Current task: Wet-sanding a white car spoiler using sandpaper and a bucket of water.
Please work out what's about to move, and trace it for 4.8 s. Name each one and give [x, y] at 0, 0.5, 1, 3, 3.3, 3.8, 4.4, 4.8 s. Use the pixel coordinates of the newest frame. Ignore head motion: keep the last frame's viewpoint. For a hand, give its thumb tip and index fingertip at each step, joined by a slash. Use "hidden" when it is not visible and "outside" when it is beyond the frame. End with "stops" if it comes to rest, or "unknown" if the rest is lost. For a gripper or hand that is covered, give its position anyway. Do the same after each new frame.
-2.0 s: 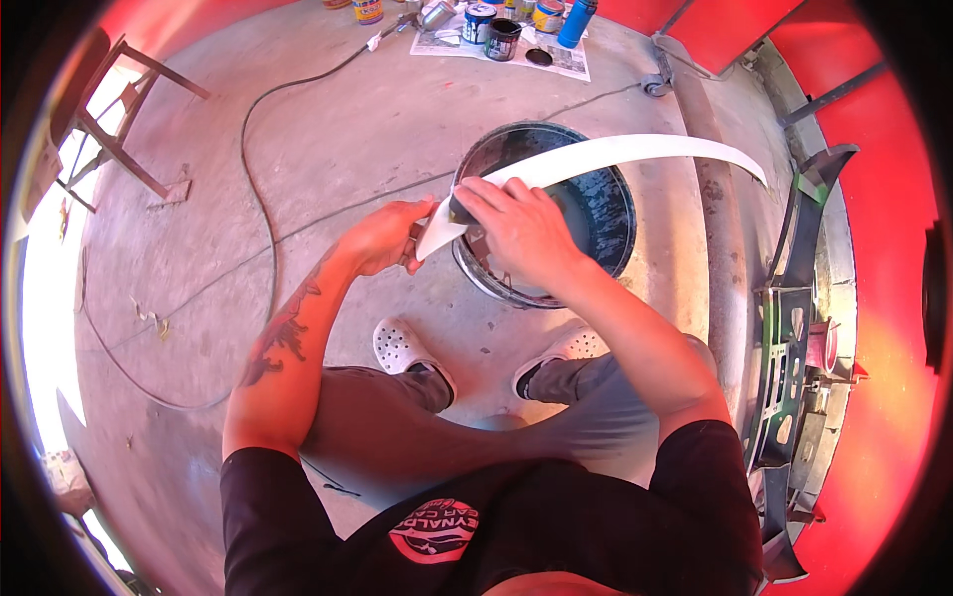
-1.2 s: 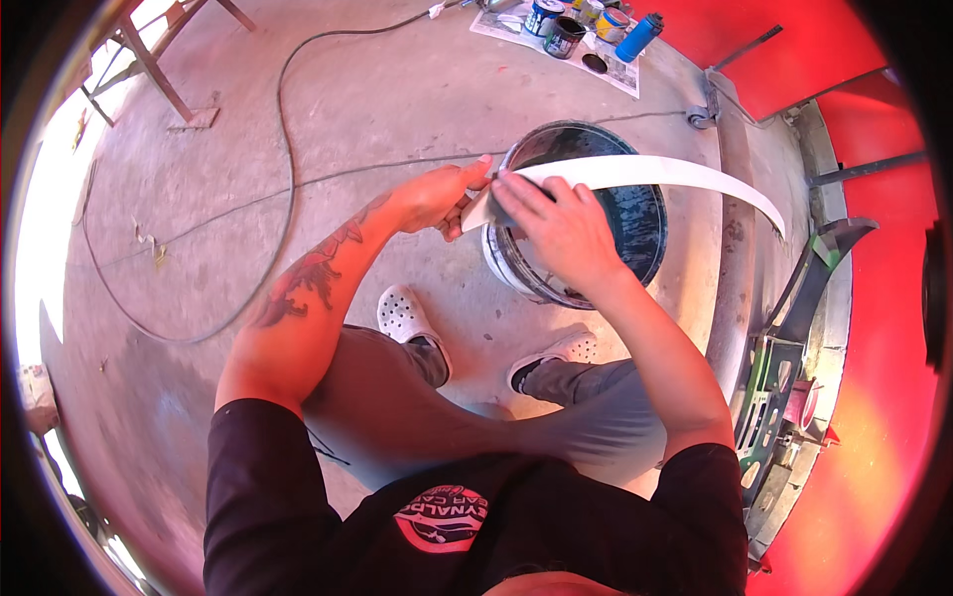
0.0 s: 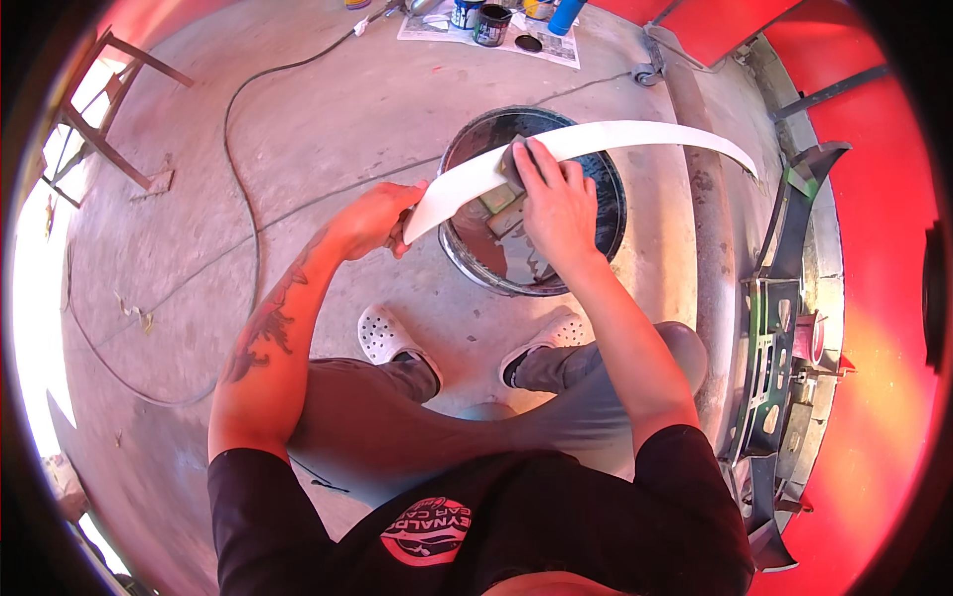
white car spoiler: [566, 142] [577, 143] [576, 141] [589, 135] [568, 135] [564, 141] [536, 143] [544, 142]
dark sandpaper pad: [515, 161] [570, 142] [588, 132] [611, 142] [583, 143] [463, 212] [482, 174] [505, 157]
left hand: [423, 182]/[430, 221] [421, 185]/[427, 221] [416, 186]/[426, 217] [416, 173]/[426, 207] [418, 171]/[430, 203] [427, 176]/[440, 208] [429, 170]/[436, 203] [423, 178]/[438, 200]
right hand: [523, 201]/[508, 155] [575, 177]/[573, 135] [607, 167]/[602, 127] [608, 186]/[604, 137] [591, 189]/[581, 140] [485, 244]/[457, 208] [516, 207]/[471, 169] [533, 200]/[490, 161]

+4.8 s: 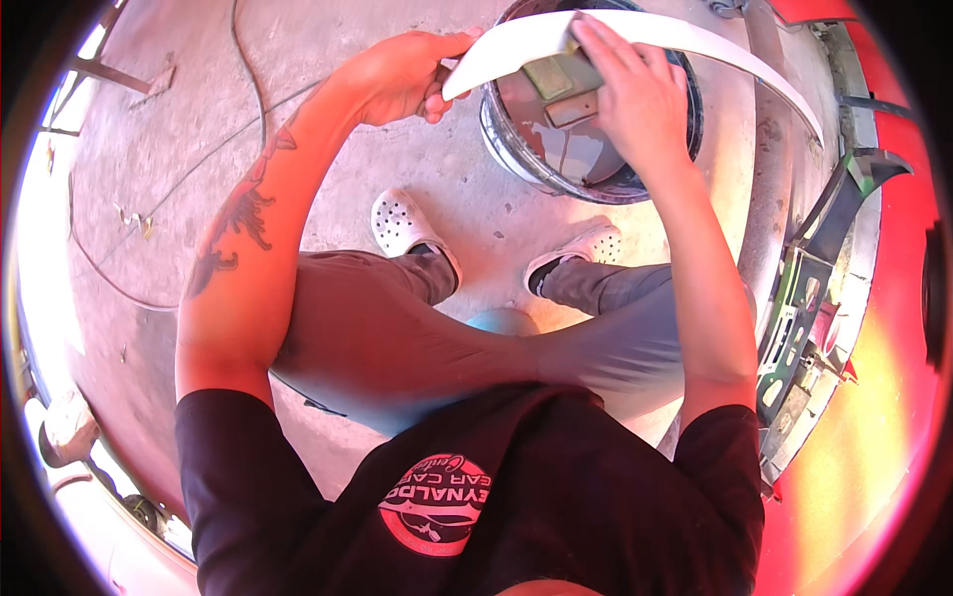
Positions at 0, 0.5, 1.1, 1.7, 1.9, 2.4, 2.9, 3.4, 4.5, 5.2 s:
white car spoiler: [633, 27] [642, 30] [663, 26] [677, 29] [681, 30] [670, 31] [682, 35] [673, 39] [659, 65] [624, 63]
dark sandpaper pad: [581, 33] [488, 78] [579, 35] [685, 37] [693, 41] [673, 41] [705, 45] [683, 46] [746, 122] [504, 134]
left hand: [473, 39]/[489, 68] [471, 35]/[491, 69] [481, 49]/[472, 75] [473, 24]/[467, 56] [473, 26]/[469, 56] [467, 55]/[462, 79] [476, 66]/[477, 81] [485, 77]/[485, 77] [462, 104]/[472, 51] [444, 116]/[446, 80]
right hand: [606, 89]/[563, 32] [521, 118]/[485, 80] [608, 85]/[592, 32] [676, 76]/[691, 34] [690, 76]/[700, 37] [693, 71]/[682, 34] [714, 67]/[701, 33] [698, 82]/[684, 43] [743, 121]/[758, 96] [557, 158]/[529, 117]

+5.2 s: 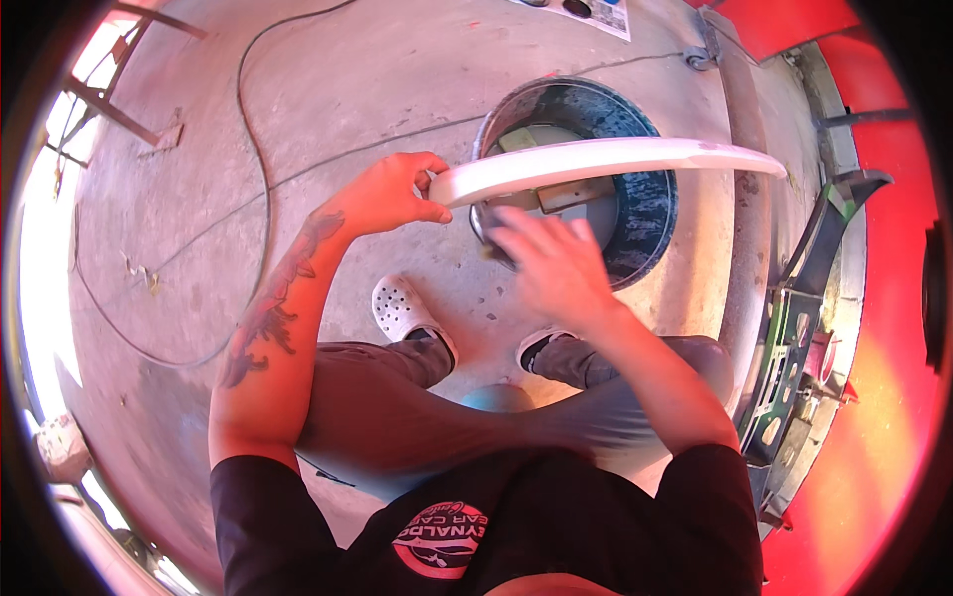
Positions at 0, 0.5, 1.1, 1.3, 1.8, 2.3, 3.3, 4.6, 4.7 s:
white car spoiler: [603, 156] [581, 164] [583, 157] [617, 165] [617, 148] [615, 146] [627, 147] [620, 147] [616, 145]
dark sandpaper pad: [493, 235] [531, 211] [588, 176] [590, 172] [494, 152] [476, 166] [445, 185] [527, 166] [444, 174]
left hand: [437, 218]/[438, 179] [436, 237]/[439, 176] [457, 193]/[456, 134] [540, 196]/[538, 136] [493, 192]/[504, 131] [504, 199]/[484, 149] [468, 216]/[447, 171] [550, 211]/[546, 158] [486, 215]/[467, 163]
right hand: [542, 255]/[515, 219] [539, 229]/[537, 221] [629, 206]/[597, 179] [606, 191]/[579, 156] [587, 171]/[590, 124] [582, 167]/[590, 126] [618, 164]/[634, 116] [606, 166]/[627, 127] [605, 167]/[625, 126]

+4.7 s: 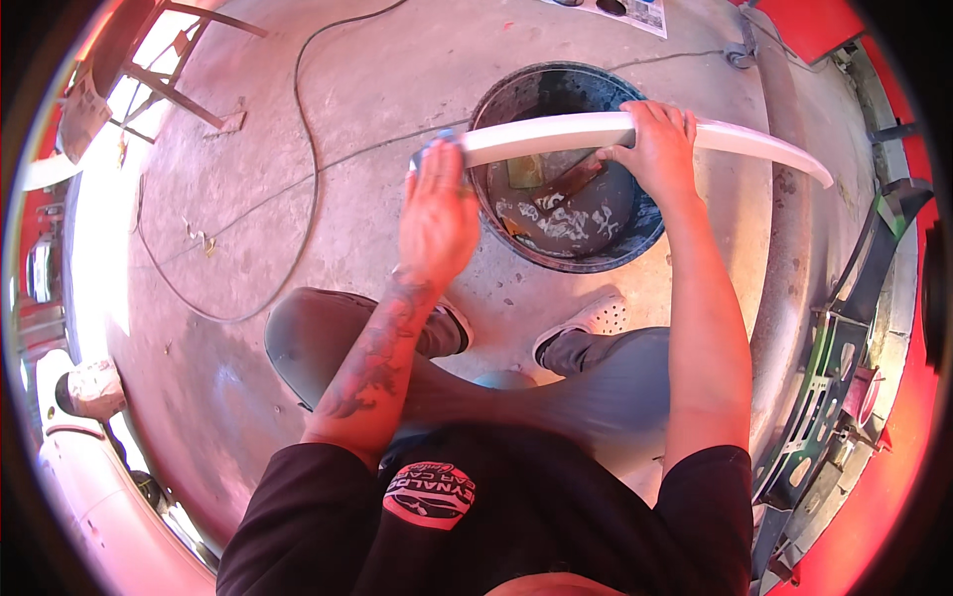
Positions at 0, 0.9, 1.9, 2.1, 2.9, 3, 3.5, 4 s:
dark sandpaper pad: [438, 153] [418, 168] [579, 137] [477, 138] [434, 153] [469, 144] [431, 160] [426, 164]
left hand: [476, 190]/[460, 144] [443, 187]/[429, 158] [578, 151]/[577, 120] [490, 156]/[491, 131] [441, 165]/[442, 137] [465, 161]/[466, 132] [441, 176]/[433, 147] [440, 189]/[425, 161]

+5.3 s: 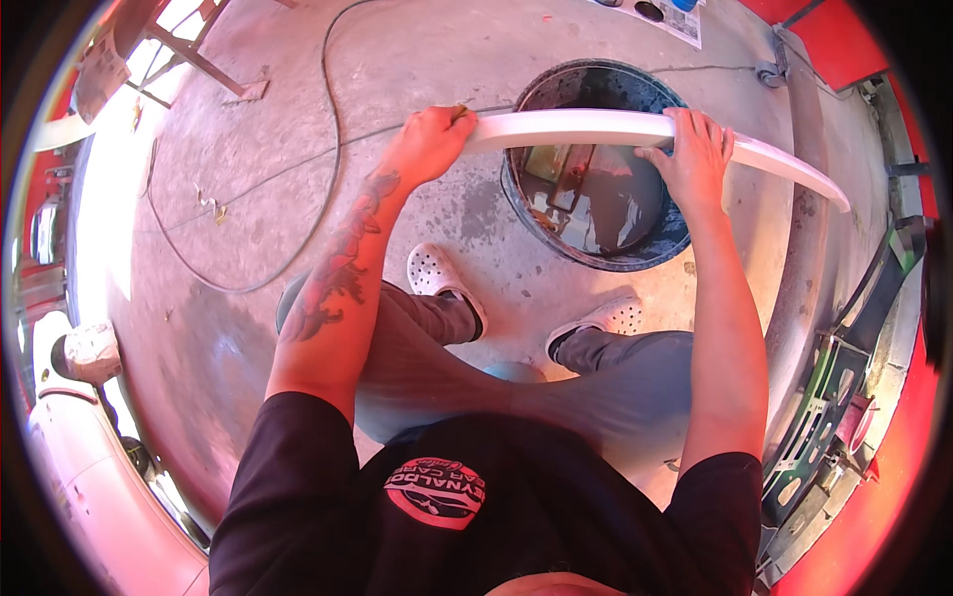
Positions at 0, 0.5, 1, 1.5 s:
dark sandpaper pad: [460, 115] [444, 146] [465, 139] [485, 128]
left hand: [482, 111]/[475, 120] [456, 140]/[454, 143] [486, 153]/[481, 130] [498, 149]/[491, 128]

